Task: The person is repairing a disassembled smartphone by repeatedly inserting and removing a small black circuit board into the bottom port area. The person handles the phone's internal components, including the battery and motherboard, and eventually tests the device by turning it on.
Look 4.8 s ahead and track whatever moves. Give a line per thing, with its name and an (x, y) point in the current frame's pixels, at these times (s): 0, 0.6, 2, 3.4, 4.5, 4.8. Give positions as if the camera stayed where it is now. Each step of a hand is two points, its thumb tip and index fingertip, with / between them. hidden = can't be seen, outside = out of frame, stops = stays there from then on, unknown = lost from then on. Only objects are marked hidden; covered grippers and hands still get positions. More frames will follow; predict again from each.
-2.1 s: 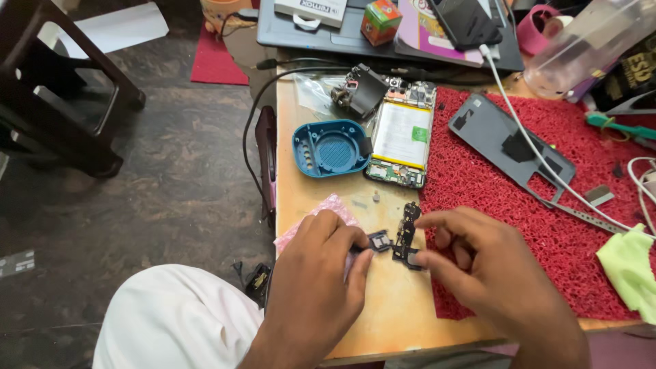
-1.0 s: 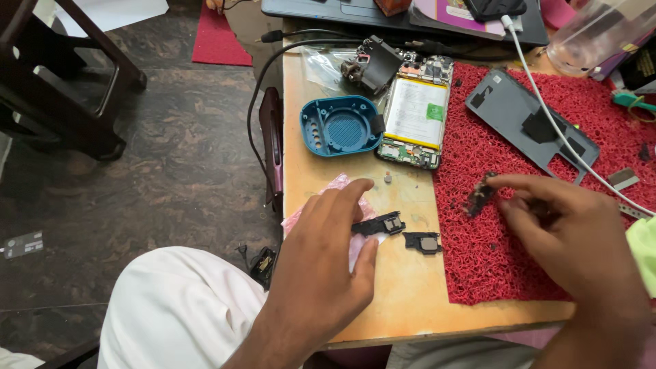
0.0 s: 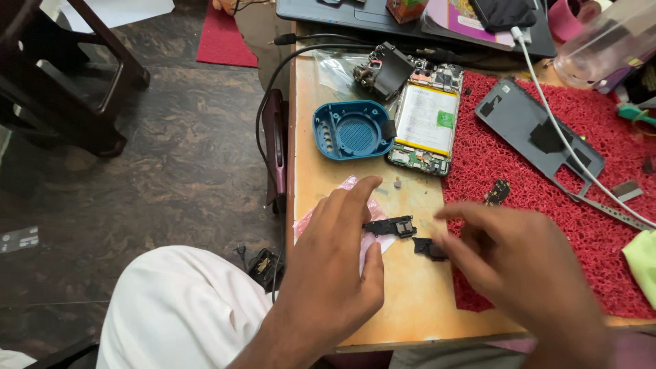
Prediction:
opened smartphone with exposed battery: (427, 118) (427, 118) (433, 117) (453, 101) (503, 158) (447, 160)
left hand: (373, 249)/(373, 178) (368, 241)/(362, 175) (426, 104)/(418, 82) (433, 94)/(430, 88) (504, 162)/(488, 148) (455, 184)/(440, 163)
right hand: (432, 235)/(436, 207) (395, 188)/(406, 177) (549, 164)/(544, 147) (511, 77)/(492, 80) (562, 153)/(574, 97) (582, 152)/(568, 134)

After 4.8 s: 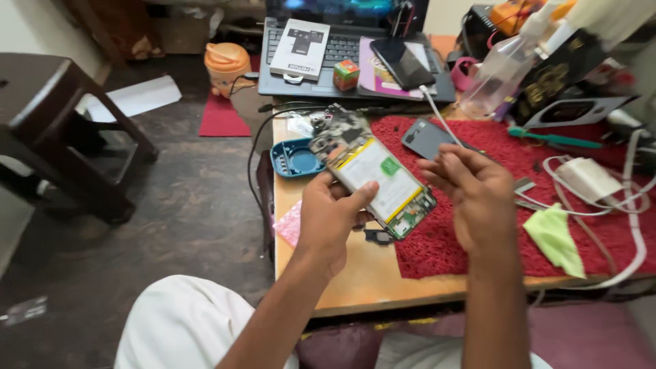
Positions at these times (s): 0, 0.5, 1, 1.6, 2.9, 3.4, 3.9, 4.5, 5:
opened smartphone with exposed battery: (373, 176) (344, 196) (336, 210) (329, 210) (291, 200) (352, 169) (358, 182) (364, 199) (227, 212)
left hand: (373, 188)/(365, 177) (346, 209)/(337, 194) (341, 219)/(334, 202) (330, 217)/(325, 203) (334, 228)/(268, 178) (387, 213)/(359, 174) (513, 192)/(505, 191) (390, 227)/(387, 216) (263, 246)/(252, 234)
right hand: (449, 160)/(443, 151) (426, 216)/(420, 201) (392, 252)/(376, 238) (388, 242)/(379, 219) (355, 241)/(357, 231) (404, 224)/(401, 209) (503, 211)/(503, 202) (511, 202)/(508, 197) (406, 211)/(398, 202)

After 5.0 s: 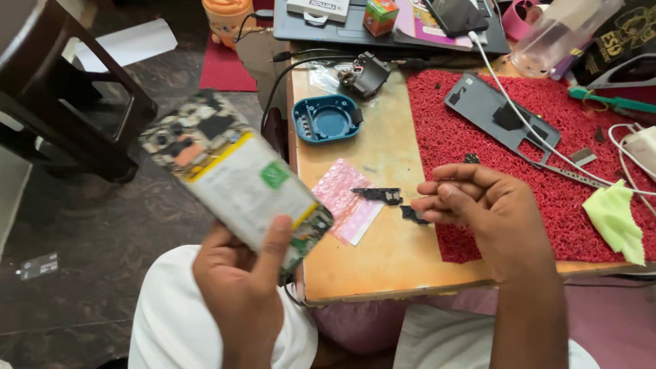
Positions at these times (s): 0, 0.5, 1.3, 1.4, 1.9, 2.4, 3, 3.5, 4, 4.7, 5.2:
opened smartphone with exposed battery: (241, 184) (276, 194) (322, 202) (326, 207) (342, 190) (338, 189) (329, 175) (326, 176) (323, 180) (319, 180) (326, 183)
left hand: (283, 224)/(270, 210) (308, 230)/(305, 211) (347, 245)/(341, 230) (347, 240)/(341, 223) (372, 203)/(363, 185) (368, 229)/(361, 211) (369, 225)/(358, 204) (369, 231)/(359, 209) (370, 236)/(349, 207) (361, 233)/(345, 204) (366, 236)/(342, 200)
right hand: (445, 186)/(435, 176) (466, 202)/(464, 193) (488, 183)/(497, 174) (492, 183)/(498, 179) (456, 193)/(459, 194) (448, 220)/(443, 208) (397, 227)/(396, 214) (390, 228)/(391, 217) (389, 234)/(394, 198) (380, 232)/(383, 199) (386, 232)/(388, 192)

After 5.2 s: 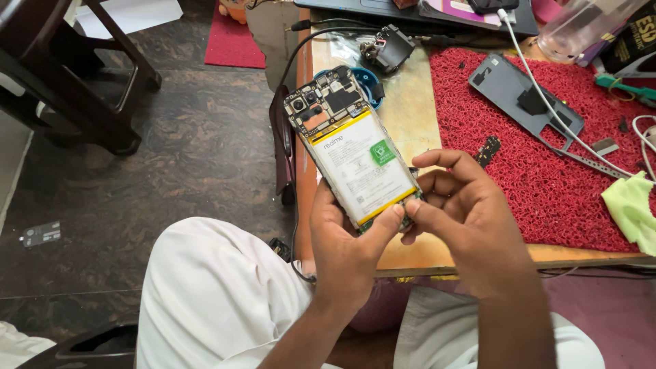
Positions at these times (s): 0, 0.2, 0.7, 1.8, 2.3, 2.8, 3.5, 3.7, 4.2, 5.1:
opened smartphone with exposed battery: (355, 154) (352, 154) (328, 148) (357, 166) (354, 165) (358, 168) (353, 167) stops
black speaker module with round sticker: hidden hidden (411, 172) (474, 166) (469, 171) (488, 178) (447, 190) (445, 206) (379, 229) (379, 227)
left hand: (395, 208)/(370, 172) (394, 203)/(369, 166) (375, 195)/(347, 154) (385, 200)/(372, 164) (383, 199)/(374, 167) (380, 197)/(375, 167) (370, 195)/(370, 168) (365, 191)/(366, 167) (358, 193)/(364, 164) (354, 193)/(363, 165)
right hand: (414, 205)/(416, 165) (449, 180)/(444, 163) (411, 185)/(410, 163) (476, 175)/(484, 132) (479, 175)/(480, 161) (491, 191)/(500, 179) (448, 209)/(469, 165) (450, 213)/(456, 185) (400, 227)/(387, 214) (385, 253)/(368, 211)

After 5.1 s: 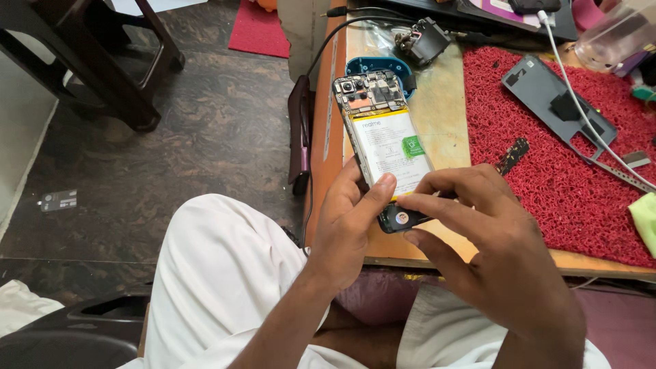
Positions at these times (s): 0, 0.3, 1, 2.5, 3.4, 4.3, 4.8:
opened smartphone with exposed battery: (385, 152) (387, 151) (387, 150) (387, 132) (385, 138) (390, 149) (386, 147)
black speaker module with round sticker: (410, 214) (412, 212) (419, 207) (423, 204) (420, 204) (419, 206) (414, 207)
left hand: (388, 178)/(397, 152) (389, 178)/(398, 152) (399, 201)/(397, 157) (407, 208)/(400, 162) (412, 209)/(398, 165) (406, 203)/(398, 161) (413, 206)/(393, 158)
right hand: (414, 241)/(403, 197) (417, 238)/(410, 209) (428, 228)/(406, 208) (442, 197)/(427, 175) (429, 209)/(422, 177) (455, 195)/(422, 181) (441, 206)/(423, 183)

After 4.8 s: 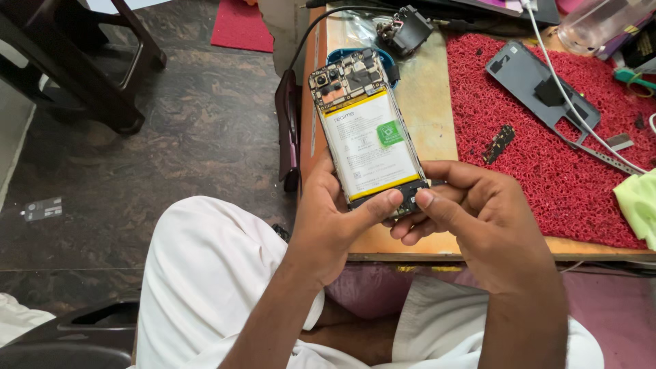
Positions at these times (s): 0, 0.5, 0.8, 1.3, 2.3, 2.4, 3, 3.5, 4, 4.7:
opened smartphone with exposed battery: (368, 138) (365, 134) (370, 137) (371, 142) (369, 153) (367, 150) (372, 139) (369, 141) (373, 143) (391, 149)
black speaker module with round sticker: (398, 199) (388, 206) (391, 207) (390, 209) (394, 208) (395, 209) (396, 215) (391, 222) (392, 226) (415, 221)
left hand: (395, 198)/(375, 150) (397, 201)/(371, 144) (397, 203)/(369, 146) (395, 205)/(370, 144) (381, 191)/(375, 150) (383, 193)/(373, 150) (405, 219)/(376, 152) (399, 222)/(364, 147) (395, 222)/(366, 151) (395, 228)/(394, 169)
right hand: (424, 197)/(407, 174) (426, 197)/(405, 180) (422, 200)/(412, 182) (425, 193)/(406, 192) (424, 191)/(402, 190) (425, 195)/(405, 186) (419, 214)/(415, 179) (433, 217)/(412, 188) (427, 215)/(416, 196) (438, 216)/(429, 185)

